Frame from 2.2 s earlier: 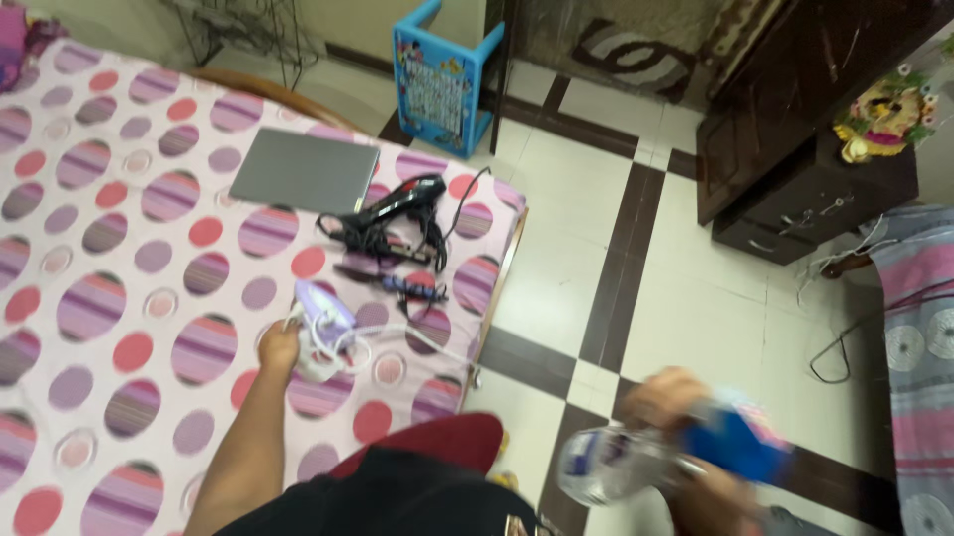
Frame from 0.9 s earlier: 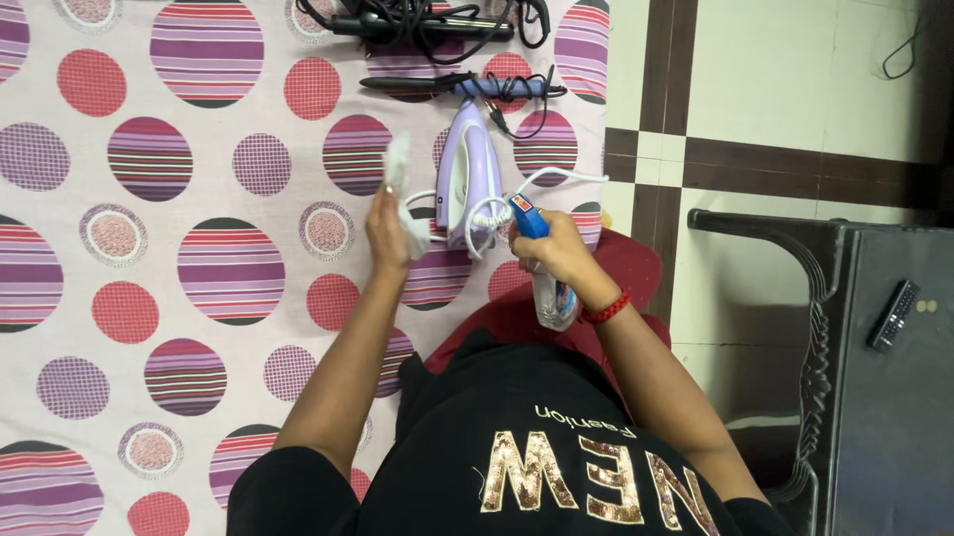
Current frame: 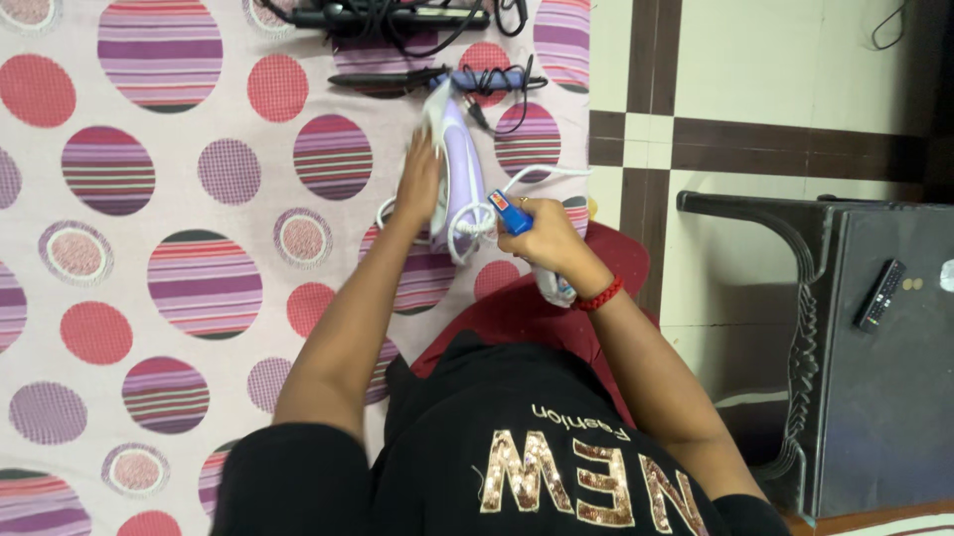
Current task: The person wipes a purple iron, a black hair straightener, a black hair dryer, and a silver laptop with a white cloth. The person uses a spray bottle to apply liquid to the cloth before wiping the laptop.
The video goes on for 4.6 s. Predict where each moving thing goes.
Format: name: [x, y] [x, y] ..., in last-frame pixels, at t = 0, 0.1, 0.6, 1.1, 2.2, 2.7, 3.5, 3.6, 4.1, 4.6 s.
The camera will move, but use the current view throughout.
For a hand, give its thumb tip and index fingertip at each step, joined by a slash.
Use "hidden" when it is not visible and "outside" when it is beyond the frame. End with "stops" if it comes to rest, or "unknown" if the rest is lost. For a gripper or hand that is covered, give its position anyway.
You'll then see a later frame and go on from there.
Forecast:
purple and white clothes iron: [459, 171] [459, 171] [459, 171] [485, 193] [538, 195] [549, 194] [485, 192] [481, 194] [504, 236] [495, 242]
white cloth: [435, 119] [437, 166] [452, 178] [509, 151] [504, 227] [480, 224] [470, 92] [470, 126] [444, 193] [448, 212]
clear spray bottle with blue nozzle: [537, 256] [539, 241] [553, 242] [444, 343] stops
left hand: [438, 154]/[433, 124] [438, 211]/[437, 178] [445, 193]/[450, 176] [502, 157]/[507, 145] [498, 259]/[518, 224] [514, 259]/[531, 226] [482, 143]/[483, 112] [478, 152]/[481, 146] [478, 222]/[495, 212] [439, 228]/[454, 211]
right hand: [505, 241]/[505, 231] [512, 230]/[508, 217] [541, 245]/[542, 220] [501, 300]/[485, 274] [556, 210]/[551, 194] [565, 227]/[562, 216] [493, 237]/[498, 209] [483, 233]/[496, 209] [511, 269]/[546, 230] [519, 274]/[557, 236]

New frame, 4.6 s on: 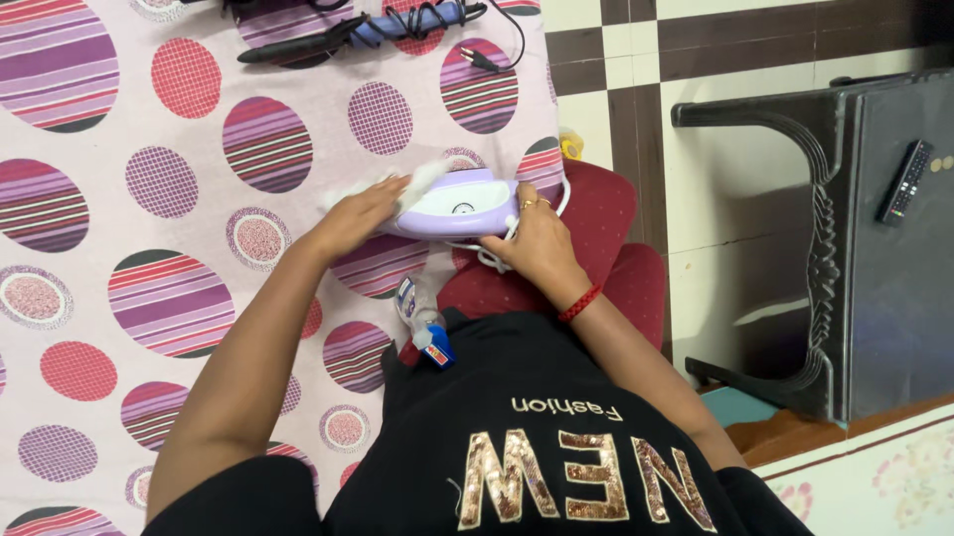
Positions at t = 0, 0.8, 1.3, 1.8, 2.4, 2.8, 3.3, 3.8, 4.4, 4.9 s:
purple and white clothes iron: [455, 205] [414, 106] [420, 116] [424, 114] [443, 141] [500, 132] [740, 26] [752, 0] [769, 66] [699, 207]
white cloth: [400, 182] [333, 172] [407, 125] [459, 138] [383, 183] outside outside [768, 75] [654, 145] [850, 34]
left hand: [392, 202]/[407, 179] [400, 155]/[396, 111] [410, 155]/[415, 113] [458, 164]/[462, 156] [366, 157]/[342, 133] outside [574, 93]/[566, 7] [757, 123]/outside [669, 95]/[669, 85] [895, 202]/outside
right hand: [486, 237]/[520, 187] [454, 150]/[474, 111] [474, 140]/[484, 113] [477, 141]/[485, 112] [464, 135]/[467, 139] [533, 136]/[523, 163] [817, 83]/[727, 128] [730, 93]/[734, 47] [798, 66]/[767, 36] [787, 112]/[745, 68]

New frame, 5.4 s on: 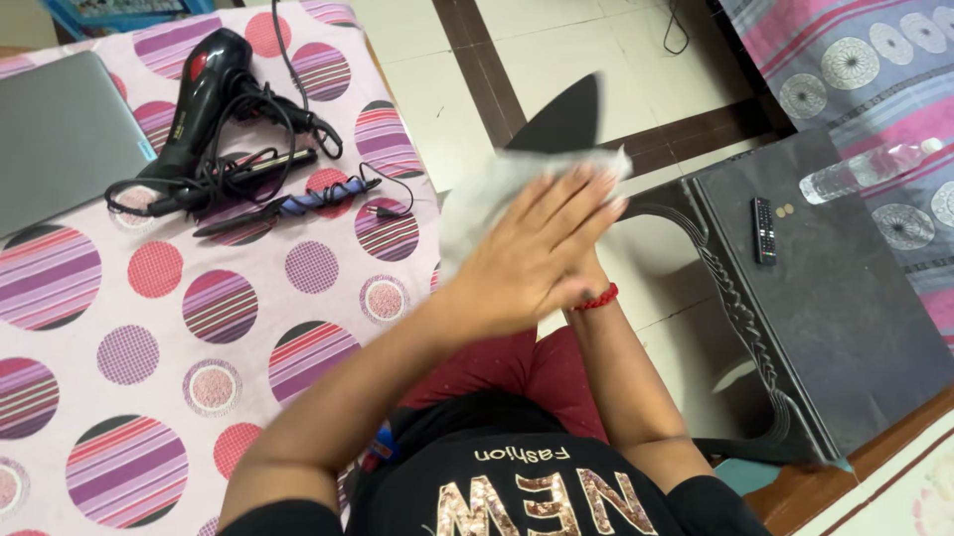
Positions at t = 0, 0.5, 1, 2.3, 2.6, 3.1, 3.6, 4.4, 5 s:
purple and white clothes iron: [549, 164] [579, 180] [568, 155] [462, 203] [377, 228] [375, 255] [411, 261] [423, 265] [457, 214]
white cloth: [499, 194] [508, 162] [444, 209] [374, 229] [336, 262] [346, 316] [335, 248] [378, 256] [388, 130]
left hand: [596, 288]/[612, 204] [528, 270]/[510, 188] [483, 251]/[500, 207] [444, 285]/[447, 227] [392, 271]/[370, 247] [371, 313]/[343, 262] [363, 253]/[361, 244] [389, 251]/[359, 223] [427, 175]/[394, 124]
right hand: [561, 191]/[533, 175] [569, 195]/[542, 179] [562, 193]/[547, 172] [448, 240]/[470, 229] [406, 224]/[418, 197] [361, 277]/[391, 215] [406, 268]/[394, 206] [418, 276]/[411, 252] [478, 203]/[472, 215]

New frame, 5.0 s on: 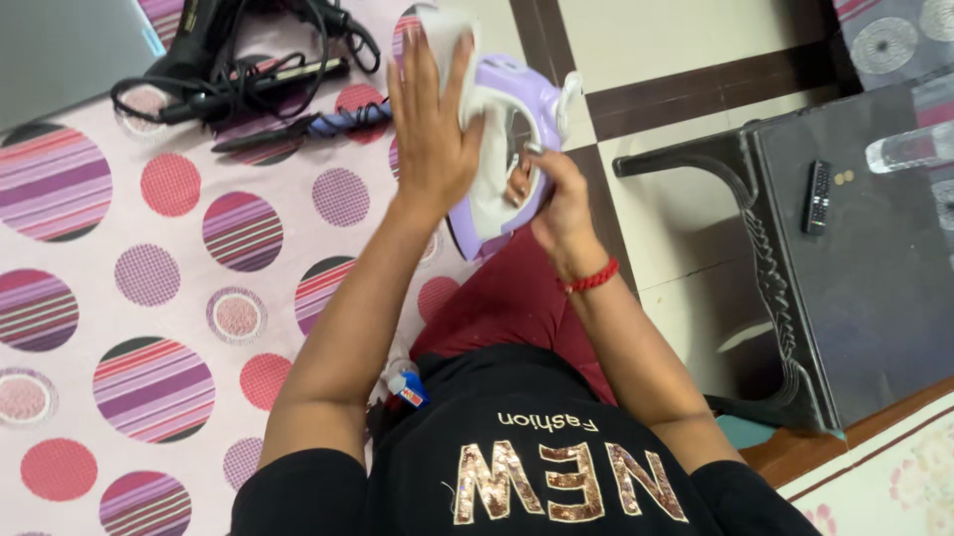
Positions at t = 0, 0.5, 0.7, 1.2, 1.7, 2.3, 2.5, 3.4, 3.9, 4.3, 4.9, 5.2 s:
purple and white clothes iron: [499, 156] [469, 195] [388, 227] [271, 256] [271, 256] [271, 256] [271, 256] [264, 264] [253, 281] stops
white cloth: [447, 52] [515, 165] [418, 237] [224, 262] [179, 164] [102, 443] [87, 497] [262, 251] [323, 210] [373, 177] [424, 193] [394, 120]
blue and black curling iron: [313, 127] [313, 127] [313, 127] [313, 127] [313, 127] [313, 127] [313, 127] [263, 164] [315, 186] [339, 158] [427, 130] [408, 164]
left hand: [485, 112]/[457, 46] [506, 210]/[517, 151] [430, 224]/[425, 195] [201, 233]/[201, 226] [165, 130]/[254, 107] [198, 399]/[215, 376] [245, 413]/[262, 393] [261, 248]/[240, 259] [313, 234]/[304, 224] [388, 183]/[392, 182] [431, 196]/[427, 176] [383, 113]/[375, 90]
right hand: [541, 152]/[532, 165] [499, 212]/[491, 170] [540, 163]/[503, 144] [627, 89]/[609, 108] [378, 336]/[360, 320] [384, 288]/[374, 267] [398, 264]/[391, 243] [365, 206]/[345, 167] [392, 233]/[376, 222] [402, 236]/[394, 210] [460, 236]/[448, 214] [455, 271]/[443, 246]

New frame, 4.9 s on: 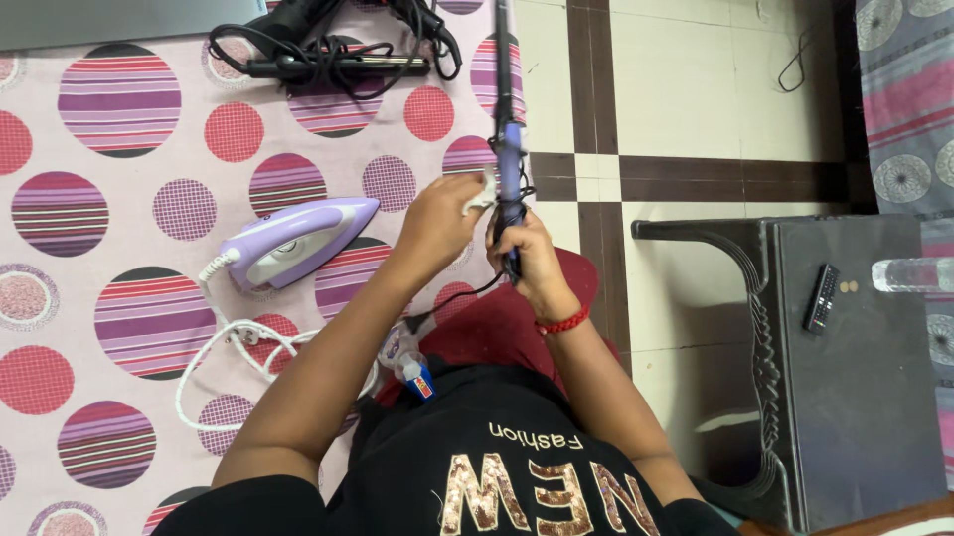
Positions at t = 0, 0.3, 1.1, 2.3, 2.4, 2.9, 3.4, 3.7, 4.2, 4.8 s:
white cloth: [481, 197] [481, 121] [469, 80] [489, 150] [490, 162] [522, 164] [522, 239] [523, 258] [521, 262] [434, 236]
blue and black curling iron: [508, 137] [482, 165] [479, 182] [521, 143] [535, 140] [501, 140] [540, 162] [563, 156] [579, 163] [448, 244]
left hand: [488, 200]/[487, 183] [476, 112]/[471, 91] [462, 75]/[488, 81] [485, 133]/[512, 136] [490, 154]/[511, 154] [516, 133]/[531, 182] [537, 204]/[516, 204] [543, 252]/[523, 229] [514, 225]/[511, 234] [442, 200]/[414, 205]
right hand: [505, 245]/[497, 222] [489, 277]/[484, 251] [496, 287]/[494, 266] [520, 259]/[517, 230] [537, 255]/[526, 229] [514, 249]/[502, 244] [556, 198]/[548, 175] [574, 163]/[564, 161] [602, 169]/[577, 166] [456, 249]/[458, 236]

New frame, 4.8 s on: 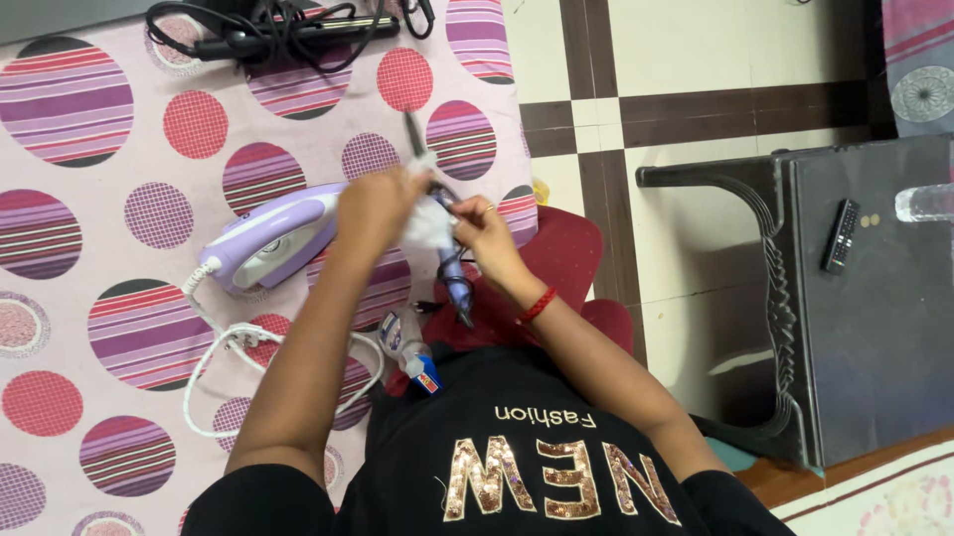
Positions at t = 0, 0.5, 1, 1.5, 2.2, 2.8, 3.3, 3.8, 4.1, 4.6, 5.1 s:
white cloth: [426, 217] [311, 13] [375, 142] [613, 240] [821, 211] [838, 142] [880, 55] [818, 135] [825, 51] [936, 174] [905, 175]
blue and black curling iron: [443, 223] [413, 223] stops
black hair straightener: [295, 37] [321, 31] [391, 79] [698, 202] [778, 255] [882, 237] [894, 189] [894, 208] [873, 217] [824, 243] [848, 252]
left hand: [431, 178]/[401, 186] [315, 55]/[298, 8] [380, 119]/[361, 105] [642, 205]/[616, 182] [797, 223]/[830, 221] [831, 232]/[827, 150] [906, 91]/[876, 46] [865, 177]/[843, 125] [825, 103]/[813, 64] [877, 172]/[927, 159] [840, 166]/[901, 149]
right hand: [453, 226]/[452, 212] [472, 241]/[467, 230] [494, 212]/[494, 181] [663, 259]/[657, 201] [693, 286]/[726, 223] [736, 296]/[816, 218] [766, 282]/[765, 221] [761, 292]/[754, 242] [793, 285]/[737, 259] [785, 278]/[720, 292] [812, 287]/[745, 268]

